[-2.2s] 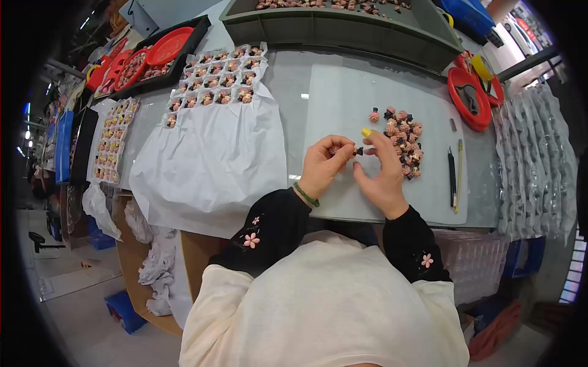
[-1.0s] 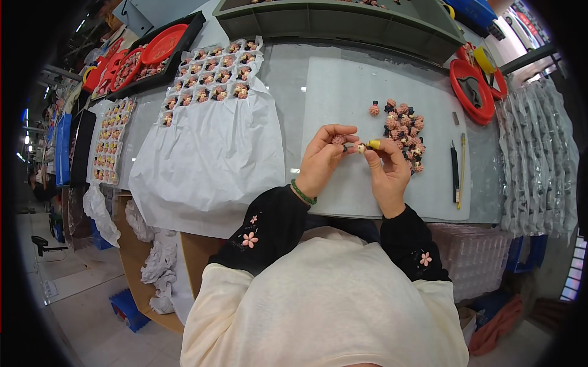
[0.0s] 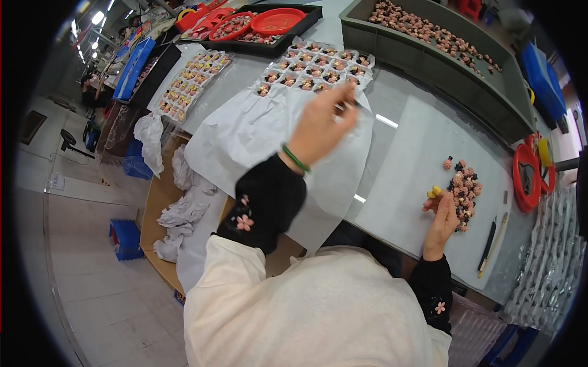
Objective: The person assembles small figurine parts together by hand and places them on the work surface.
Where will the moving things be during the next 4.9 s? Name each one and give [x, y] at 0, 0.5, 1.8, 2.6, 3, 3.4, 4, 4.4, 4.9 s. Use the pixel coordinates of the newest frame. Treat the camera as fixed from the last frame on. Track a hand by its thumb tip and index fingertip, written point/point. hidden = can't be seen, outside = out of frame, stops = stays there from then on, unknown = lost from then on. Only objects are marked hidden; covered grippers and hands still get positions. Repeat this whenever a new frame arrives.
small pink-haired figurine: [340, 108] hidden [277, 94] stops
small pink-haired figurine: [350, 102] hidden [277, 96] stops
small pink-haired figurine: [447, 163] [447, 163] [435, 154] [418, 185] [421, 183] [406, 183] [408, 181] [409, 180] [414, 182]
small pink-haired figurine: hidden hidden hidden [445, 175] [445, 175] [441, 173] [422, 186] [421, 187] [423, 198]
left hand: [354, 111]/[354, 90] [277, 91]/[272, 83] [414, 176]/[419, 173] [415, 182]/[421, 169] [415, 181]/[423, 172] [410, 167]/[420, 170] [418, 182]/[425, 177] [415, 188]/[424, 177] [415, 181]/[424, 167]
right hand: [448, 198]/[435, 190] [440, 196]/[428, 189] [433, 162]/[438, 151] [419, 194]/[437, 179] [420, 195]/[439, 181] [441, 180]/[446, 166] [422, 197]/[430, 184] [422, 197]/[432, 185] [429, 197]/[433, 190]

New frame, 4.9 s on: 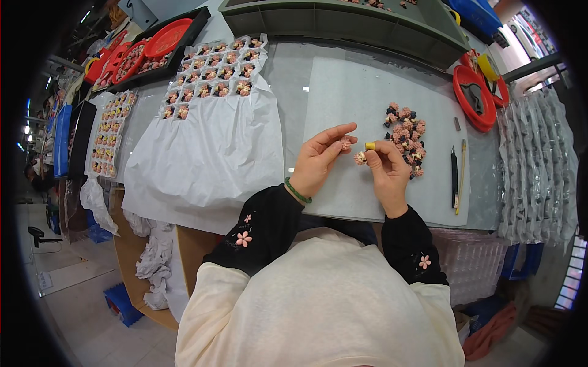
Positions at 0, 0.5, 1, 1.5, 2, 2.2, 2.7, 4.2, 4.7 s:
small pink-haired figurine: [345, 146] [348, 143] [348, 140] [350, 158] hidden hidden hidden [197, 110] [197, 110]
small pink-haired figurine: [361, 159] [363, 147] [363, 151] [360, 158] [192, 111] hidden hidden [198, 112] [198, 112]
small pink-haired figurine: hidden hidden hidden hidden hidden hidden [404, 176] [359, 149] [346, 149]
left hand: [345, 145]/[351, 126] [346, 147]/[349, 130] [345, 145]/[348, 130] [357, 166]/[360, 140] [197, 109]/[192, 110] [203, 106]/[197, 105] [212, 109]/[192, 99] [351, 149]/[358, 136] [353, 153]/[359, 139]
right hand: [367, 155]/[369, 146] [367, 155]/[373, 138] [373, 150]/[373, 137] [370, 152]/[370, 143] [375, 149]/[368, 144] [371, 149]/[365, 145] [353, 178]/[357, 173] [360, 162]/[370, 148] [401, 158]/[406, 148]

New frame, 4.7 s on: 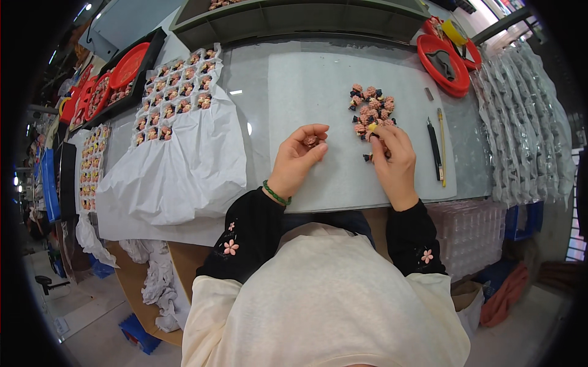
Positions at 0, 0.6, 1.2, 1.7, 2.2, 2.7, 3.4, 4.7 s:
small pink-haired figurine: [313, 141] [312, 143] [327, 137] [278, 136] hidden hidden [182, 126] [182, 126]
small pink-haired figurine: [370, 157] [330, 142] [336, 150] [295, 131] [188, 120] [186, 123] [183, 128] [183, 128]
small pink-haired figurine: hidden hidden hidden hidden hidden [376, 158] [337, 147] [327, 149]
left hand: [322, 144]/[326, 128] [323, 144]/[331, 132] [330, 148]/[333, 125] [295, 139]/[289, 109] [191, 122]/[181, 113] [200, 123]/[177, 113] [326, 141]/[343, 143] [318, 141]/[325, 129]
right hand: [373, 140]/[376, 129] [336, 147]/[344, 128] [338, 149]/[343, 141] [356, 140]/[344, 139] [349, 143]/[337, 144] [335, 171]/[333, 163] [334, 153]/[345, 129] [336, 166]/[342, 150]

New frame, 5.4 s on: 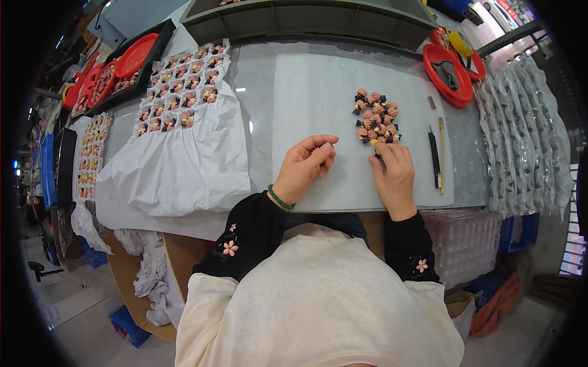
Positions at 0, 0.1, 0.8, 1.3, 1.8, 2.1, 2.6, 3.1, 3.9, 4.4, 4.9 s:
small pink-haired figurine: [317, 152] [315, 152] [315, 150] [328, 143] [311, 154] [281, 142] [238, 126] [206, 116] stops
small pink-haired figurine: [378, 152] [375, 149] [333, 148] [337, 157] [321, 149] [206, 113] [206, 116] stops
small pink-haired figurine: hidden hidden hidden hidden hidden hidden hidden hidden [329, 118] [320, 120] [311, 129]
small pink-haired figurine: hidden hidden hidden hidden hidden hidden hidden hidden hidden [339, 167] [332, 146]
pile of pink-haired figurines: [377, 117] [377, 117] [377, 117] [377, 117] [377, 117] [377, 117] [377, 117] [371, 119] [359, 139] [362, 126] [362, 126]
left hand: [327, 146]/[336, 140] [328, 148]/[336, 141] [330, 150]/[332, 138] [327, 145]/[334, 132] [325, 157]/[323, 128] [211, 117]/[205, 101] [228, 117]/[204, 100] [287, 146]/[271, 103] [339, 161]/[325, 117] [313, 136]/[308, 118] [300, 126]/[309, 118]
right hand: [375, 158]/[378, 142] [374, 158]/[379, 141] [341, 156]/[348, 135] [345, 153]/[347, 144] [351, 148]/[348, 145] [347, 147]/[343, 148] [349, 148]/[343, 150] [366, 115]/[372, 104] [350, 106]/[348, 95] [325, 129]/[320, 114] [337, 168]/[333, 164]

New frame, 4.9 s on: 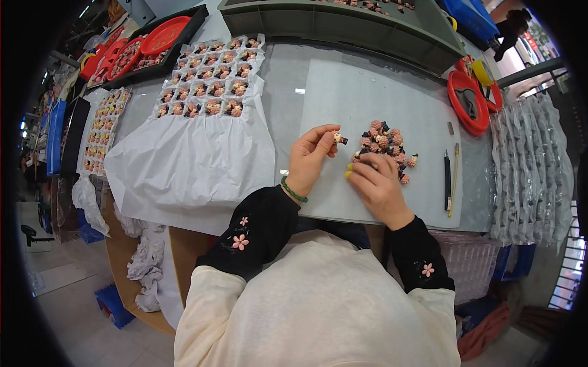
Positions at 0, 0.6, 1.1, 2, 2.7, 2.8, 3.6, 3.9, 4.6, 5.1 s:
small pink-haired figurine: [339, 139] [338, 140] [337, 141] hidden [336, 148] [336, 146] [331, 156] [282, 146] [203, 134] [158, 130]
small pink-haired figurine: [356, 158] [350, 149] [351, 160] [348, 150] [351, 148] [353, 147] [340, 154] [139, 123] [150, 128] [158, 132]
left hand: [329, 134]/[338, 128] [342, 147]/[350, 135] [330, 133]/[336, 123] [341, 143]/[348, 140] [344, 151]/[352, 137] [344, 150]/[352, 135] [341, 161]/[346, 135] [153, 120]/[146, 106] [173, 128]/[161, 121] [205, 115]/[195, 99]
right hand: [358, 180]/[355, 175] [353, 159]/[361, 146] [358, 162]/[368, 147] [358, 155]/[360, 142] [358, 158]/[368, 140] [359, 158]/[369, 141] [372, 150]/[364, 145] [372, 150]/[361, 147] [368, 154]/[358, 153] [333, 178]/[333, 171]

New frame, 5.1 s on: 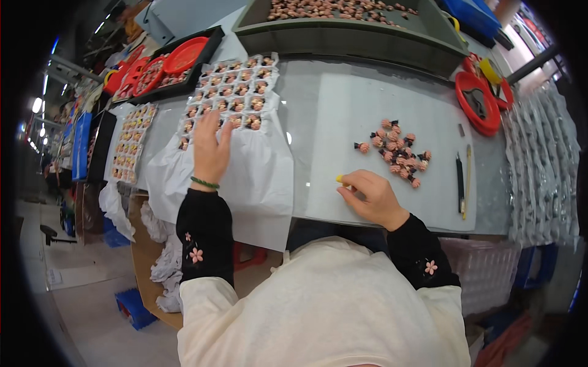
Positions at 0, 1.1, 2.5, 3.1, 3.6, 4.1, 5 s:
small pink-haired figurine: [362, 147] [357, 156] [345, 168] [344, 162] [342, 157] [349, 151] hidden
small pink-haired figurine: hidden hidden [351, 153] [357, 157] [357, 158] [359, 166] [201, 141]
left hand: [228, 130]/[219, 115] [350, 154]/[355, 144] [345, 151]/[356, 148] [353, 160]/[358, 148] [354, 164]/[356, 146] [351, 157]/[355, 140] [203, 144]/[197, 132]
right hand: [347, 186]/[346, 179] [358, 164]/[362, 152] [359, 153]/[359, 144] [362, 164]/[367, 148] [365, 166]/[376, 144] [363, 165]/[368, 157] [378, 160]/[368, 158]

